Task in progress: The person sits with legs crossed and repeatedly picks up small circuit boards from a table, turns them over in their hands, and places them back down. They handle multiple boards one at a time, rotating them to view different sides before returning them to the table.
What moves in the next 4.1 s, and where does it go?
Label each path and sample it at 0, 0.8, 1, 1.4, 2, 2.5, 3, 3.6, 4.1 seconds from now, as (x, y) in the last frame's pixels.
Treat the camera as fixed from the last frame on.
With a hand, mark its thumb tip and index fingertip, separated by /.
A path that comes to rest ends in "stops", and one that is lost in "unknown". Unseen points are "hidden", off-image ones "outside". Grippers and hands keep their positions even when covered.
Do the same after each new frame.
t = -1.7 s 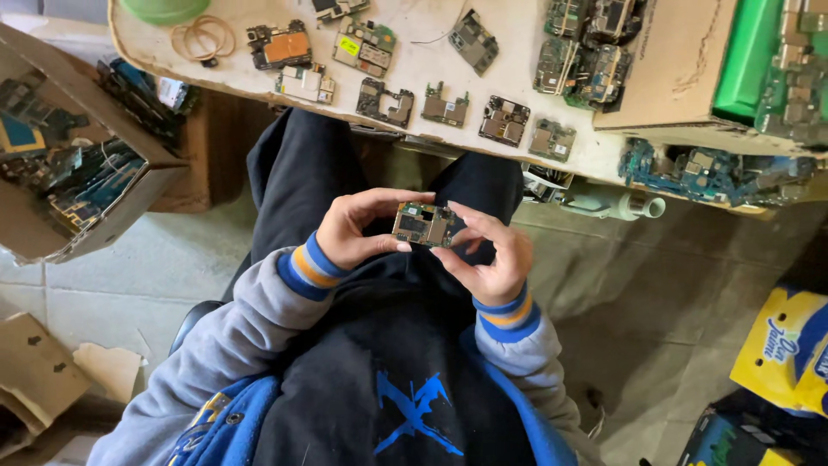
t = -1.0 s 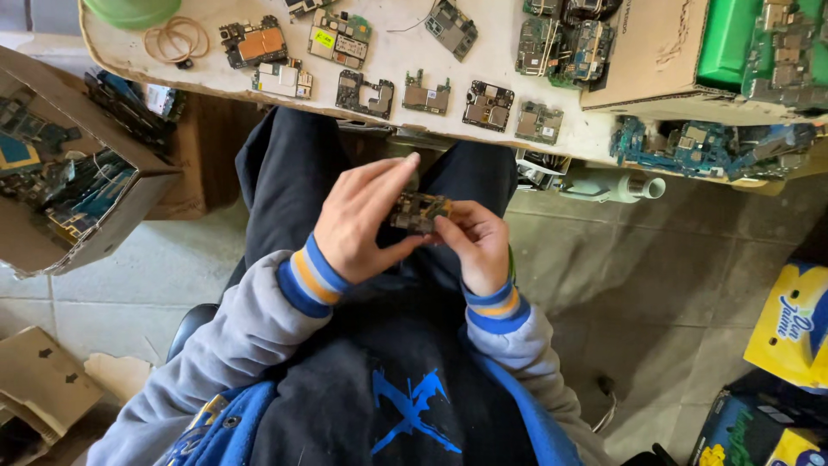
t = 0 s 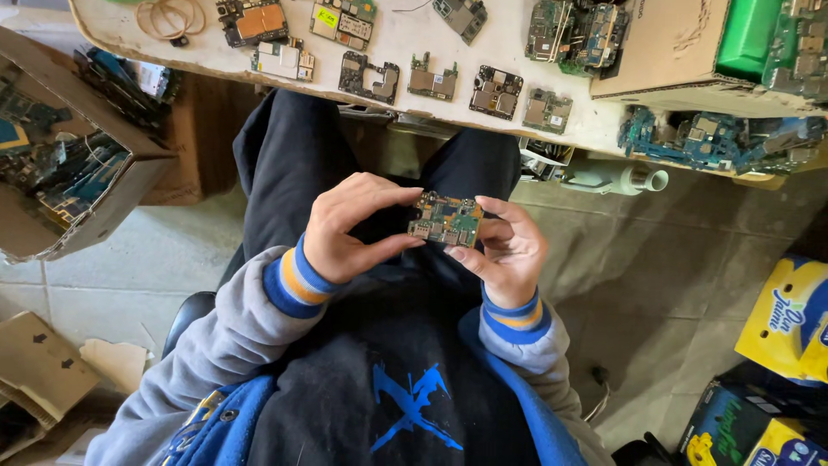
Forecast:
circuit board with black chip and metal shields: (445, 219) (446, 215) (445, 214) (453, 222) (447, 209) (437, 195) (439, 193) (437, 189) (451, 199)
left hand: (424, 237)/(419, 193) (421, 231)/(418, 190) (419, 230)/(416, 189) (432, 239)/(430, 192) (429, 212)/(433, 205) (416, 189)/(425, 185) (409, 184)/(423, 179) (406, 186)/(421, 180) (429, 210)/(436, 191)
right hand: (448, 254)/(482, 199) (446, 253)/(479, 197) (445, 251)/(476, 195) (444, 252)/(482, 201) (430, 212)/(474, 173) (428, 220)/(455, 181) (433, 220)/(459, 184) stops

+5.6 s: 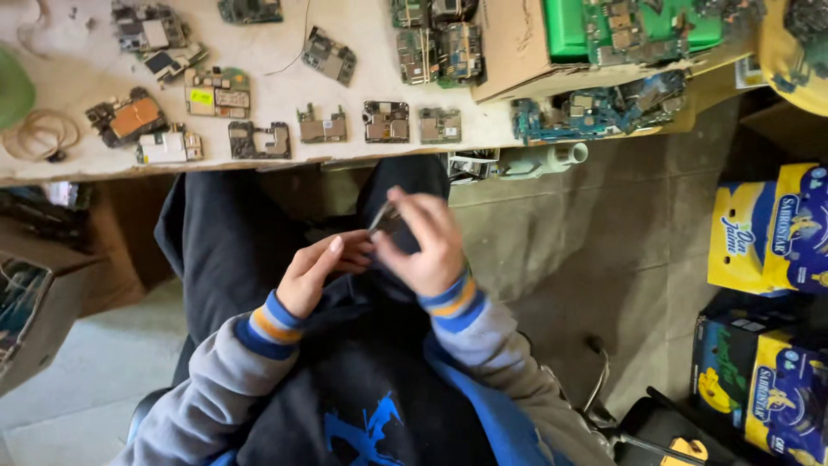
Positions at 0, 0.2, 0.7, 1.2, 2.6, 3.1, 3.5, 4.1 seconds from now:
circuit board with black chip and metal shields: (383, 220) (473, 165) (484, 129) stops
green circuit board with metal shields: (173, 61) (173, 61) (173, 61) (173, 61) (163, 51) (179, 37) (198, 75) (481, 180)
left hand: (341, 241)/(365, 239) (332, 246)/(326, 225) (298, 240)/(289, 227) (301, 236)/(291, 229) (301, 229)/(286, 226) (299, 231)/(283, 228) (294, 229)/(284, 230) (307, 237)/(297, 228)
right hand: (377, 230)/(392, 191) (465, 172)/(488, 137) (477, 148)/(473, 127) (308, 129)/(290, 102) (187, 68)/(141, 10) (209, 59)/(160, 5) (221, 78)/(188, 32) (488, 193)/(493, 159)

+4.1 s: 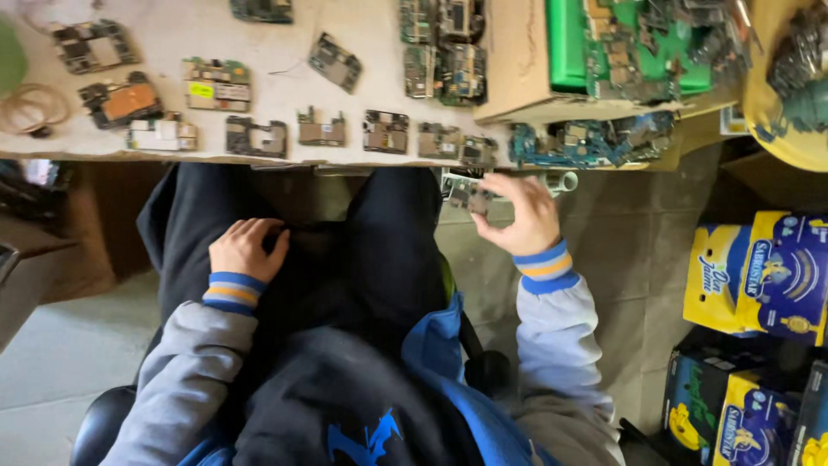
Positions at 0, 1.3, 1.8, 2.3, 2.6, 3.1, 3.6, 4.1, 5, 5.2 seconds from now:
circuit board with black chip and metal shields: (479, 151) hidden (382, 304) (358, 307) (359, 301) (362, 303) (379, 299) (378, 302) (374, 302) (377, 292)
green circuit board with metal shields: (468, 195) (486, 155) (379, 295) (436, 314) (379, 312) (402, 334) (477, 258) (417, 288) (375, 309) (378, 297)
left hand: (288, 237)/(279, 228) (286, 236)/(277, 227) (361, 325)/(391, 266) (321, 333)/(394, 288) (340, 317)/(392, 278) (332, 331)/(392, 276) (384, 341)/(361, 256) (380, 336)/(365, 253) (381, 331)/(376, 259) (387, 338)/(376, 265)
right hand: (474, 209)/(481, 176) (487, 173)/(499, 133) (384, 317)/(403, 285) (409, 346)/(470, 303) (379, 327)/(428, 291) (405, 344)/(428, 312) (468, 303)/(470, 229) (428, 281)/(418, 279) (386, 304)/(376, 313) (384, 312)/(365, 288)

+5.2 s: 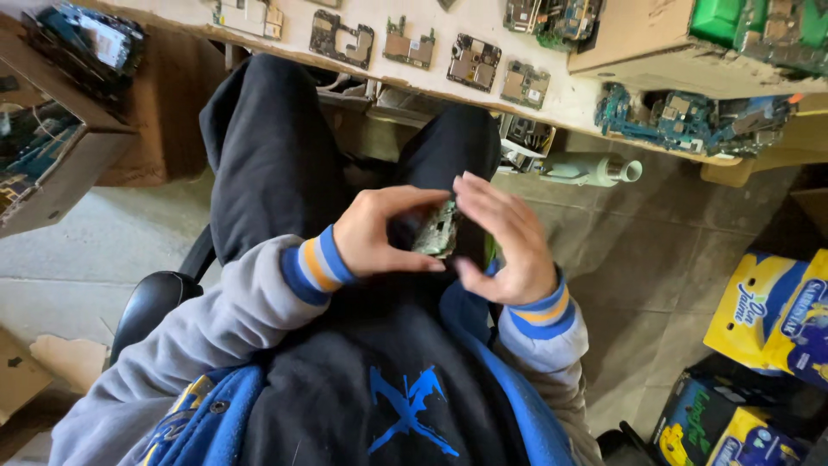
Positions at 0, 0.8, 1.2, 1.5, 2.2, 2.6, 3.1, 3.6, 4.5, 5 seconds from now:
circuit board with black chip and metal shields: (435, 230) (288, 177) (236, 168) (224, 168) (209, 171) (231, 193) (322, 216) (389, 251) (403, 265) (403, 275)
green circuit board with metal shields: (440, 233) (288, 177) (236, 168) (224, 168) (209, 171) (231, 193) (322, 216) (389, 251) (403, 265) (403, 275)
tan rubber band: hidden hidden outside outside (290, 82) (370, 138) hidden hidden (410, 273) (420, 267)
left hand: (444, 274)/(446, 198) (295, 203)/(327, 161) (233, 197)/(260, 149) (214, 199)/(250, 147) (176, 192)/(241, 142) (180, 225)/(273, 169) (307, 254)/(353, 192) (396, 285)/(400, 234) (392, 294)/(422, 261) (381, 306)/(421, 265)
right hand: (456, 242)/(444, 211) (278, 192)/(253, 121) outside outside outside (372, 134)/(363, 148) (453, 273)/(439, 271) (425, 280)/(401, 269) (419, 261)/(440, 247) (436, 261)/(449, 249)

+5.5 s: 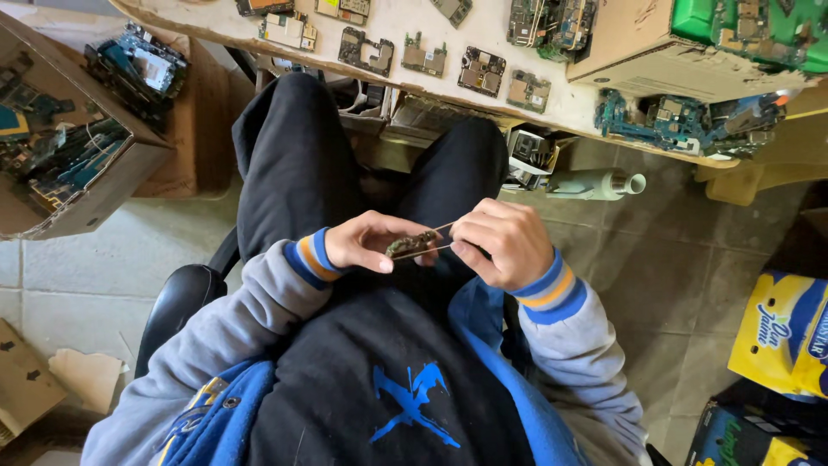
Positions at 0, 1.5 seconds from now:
circuit board with black chip and metal shields: (411, 245) (406, 228)
green circuit board with metal shields: (411, 245) (406, 225)
tan rubber band: (433, 239) (408, 232)
left hand: (396, 276)/(436, 237) (385, 241)/(427, 212)
right hand: (451, 241)/(462, 247) (410, 255)/(427, 196)

